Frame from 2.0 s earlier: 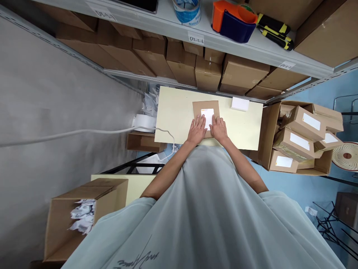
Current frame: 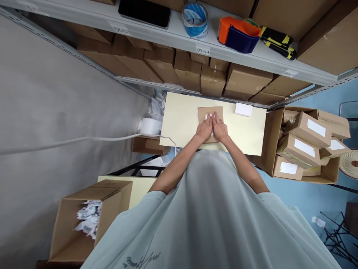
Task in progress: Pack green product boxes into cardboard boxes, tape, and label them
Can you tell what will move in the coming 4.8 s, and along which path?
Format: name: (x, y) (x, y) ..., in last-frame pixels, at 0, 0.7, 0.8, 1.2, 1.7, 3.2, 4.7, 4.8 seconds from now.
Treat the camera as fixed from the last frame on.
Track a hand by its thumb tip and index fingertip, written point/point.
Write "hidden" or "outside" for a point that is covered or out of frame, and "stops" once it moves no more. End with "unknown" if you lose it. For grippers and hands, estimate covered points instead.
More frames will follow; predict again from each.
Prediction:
left hand: (210, 126)/(212, 115) (205, 137)/(210, 133) (205, 135)/(209, 130) (204, 135)/(208, 131) (202, 136)/(208, 132) (203, 136)/(208, 134) (203, 128)/(200, 124) (202, 128)/(199, 124)
right hand: (215, 124)/(212, 114) (214, 125)/(212, 115) (215, 125)/(212, 115) (214, 126)/(213, 116) (214, 126)/(213, 116) (214, 131)/(215, 122) (212, 135)/(215, 124) (212, 136)/(215, 124)

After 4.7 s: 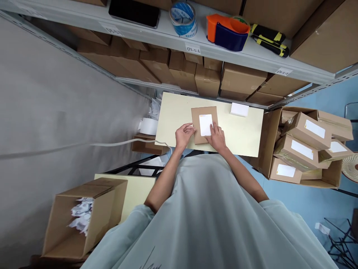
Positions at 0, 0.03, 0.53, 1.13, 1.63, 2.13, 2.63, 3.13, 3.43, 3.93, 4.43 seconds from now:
orange and blue tape dispenser: (228, 33) (228, 33) (228, 33) (228, 33) (228, 33) (225, 33) (221, 110) (224, 133) (226, 138) (229, 147) (234, 147)
left hand: (195, 129)/(193, 124) (194, 128)/(192, 124) (191, 109)/(190, 105) (186, 119)/(183, 115) (186, 90)/(183, 81) (208, 43)/(216, 34) (203, 109)/(206, 103) (210, 127)/(211, 122) (214, 132)/(214, 133) (215, 143)/(213, 145) (211, 144)/(209, 145)
right hand: (206, 135)/(209, 124) (205, 136)/(209, 125) (212, 144)/(222, 136) (219, 128)/(225, 121) (224, 82)/(228, 72) (224, 47)/(230, 34) (218, 118)/(223, 113) (220, 141)/(225, 138) (223, 146)/(226, 143) (227, 155)/(230, 151) (234, 154)/(235, 151)

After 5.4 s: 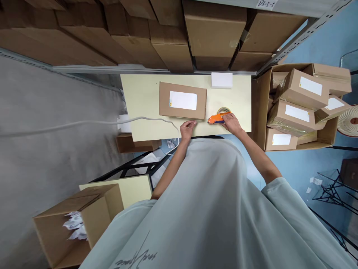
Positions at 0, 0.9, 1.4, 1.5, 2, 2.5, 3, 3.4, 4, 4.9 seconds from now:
small cardboard box with white label: (183, 102) (183, 102) (183, 102) (183, 102) (181, 100) (179, 110) (179, 110) (165, 113) (175, 106) (177, 113)
orange and blue tape dispenser: (220, 117) (217, 113) (218, 113) (218, 113) (216, 116) (210, 127) (210, 103) (200, 115) (197, 122) (212, 111)
left hand: (196, 122)/(195, 122) (198, 118)/(197, 120) (180, 99)/(164, 98) (193, 89)/(171, 81) (207, 95)/(199, 87) (204, 118)/(202, 110) (204, 121)/(202, 112) (168, 106)/(143, 113) (189, 113)/(171, 88) (186, 131)/(188, 103)
right hand: (220, 123)/(221, 121) (217, 120)/(218, 116) (219, 120)/(219, 117) (218, 119)/(219, 117) (216, 123)/(217, 121) (216, 127)/(211, 127) (216, 106)/(213, 102) (206, 119)/(202, 115) (203, 125)/(198, 122) (213, 117)/(213, 111)

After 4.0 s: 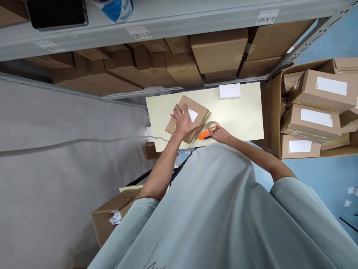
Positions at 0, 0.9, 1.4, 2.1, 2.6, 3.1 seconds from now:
small cardboard box with white label: (188, 120) (189, 125) (187, 128) (183, 115) (185, 119) (185, 119)
orange and blue tape dispenser: (208, 132) (222, 120) (219, 132) (208, 131) (231, 121) hidden
left hand: (201, 124)/(184, 104) (198, 141)/(200, 115) (207, 130)/(201, 116) (195, 110)/(169, 109) (198, 119)/(176, 107) (198, 118)/(176, 108)
right hand: (214, 134)/(209, 131) (223, 126)/(223, 119) (220, 138)/(221, 134) (212, 137)/(209, 133) (232, 127)/(233, 120) unknown

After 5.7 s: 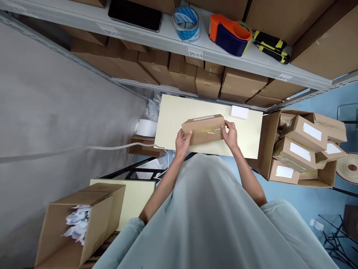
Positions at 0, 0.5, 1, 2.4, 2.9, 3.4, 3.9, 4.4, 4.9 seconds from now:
small cardboard box with white label: (204, 130) (208, 131) (209, 131) (209, 129) (234, 143) (270, 162) (303, 172) stops
left hand: (190, 131)/(184, 127) (204, 129)/(189, 120) (204, 127)/(191, 118) (192, 135)/(194, 130) (221, 147)/(224, 140) (279, 179)/(278, 167) (332, 203)/(324, 183) (308, 183)/(297, 181) (246, 192)/(241, 189)
right hand: (223, 126)/(223, 120) (225, 134)/(225, 128) (224, 133)/(226, 127) (222, 139)/(221, 138) (256, 175)/(254, 166) (322, 210)/(310, 196) outside (339, 188)/(328, 180) (258, 183)/(251, 176)

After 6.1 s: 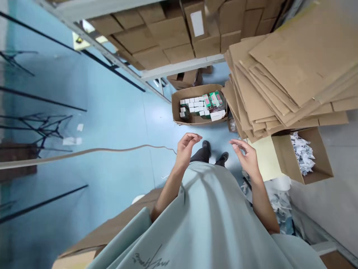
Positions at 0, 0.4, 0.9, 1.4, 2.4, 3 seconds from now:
left hand: (198, 138)/(197, 140) (163, 126)/(164, 131) (144, 102)/(144, 106) (166, 109)/(165, 110) (180, 117)/(177, 117) (174, 116)/(171, 114)
right hand: (233, 146)/(230, 143) (177, 121)/(180, 121) (148, 100)/(155, 104) (168, 108)/(171, 111) (183, 122)/(184, 121) unknown

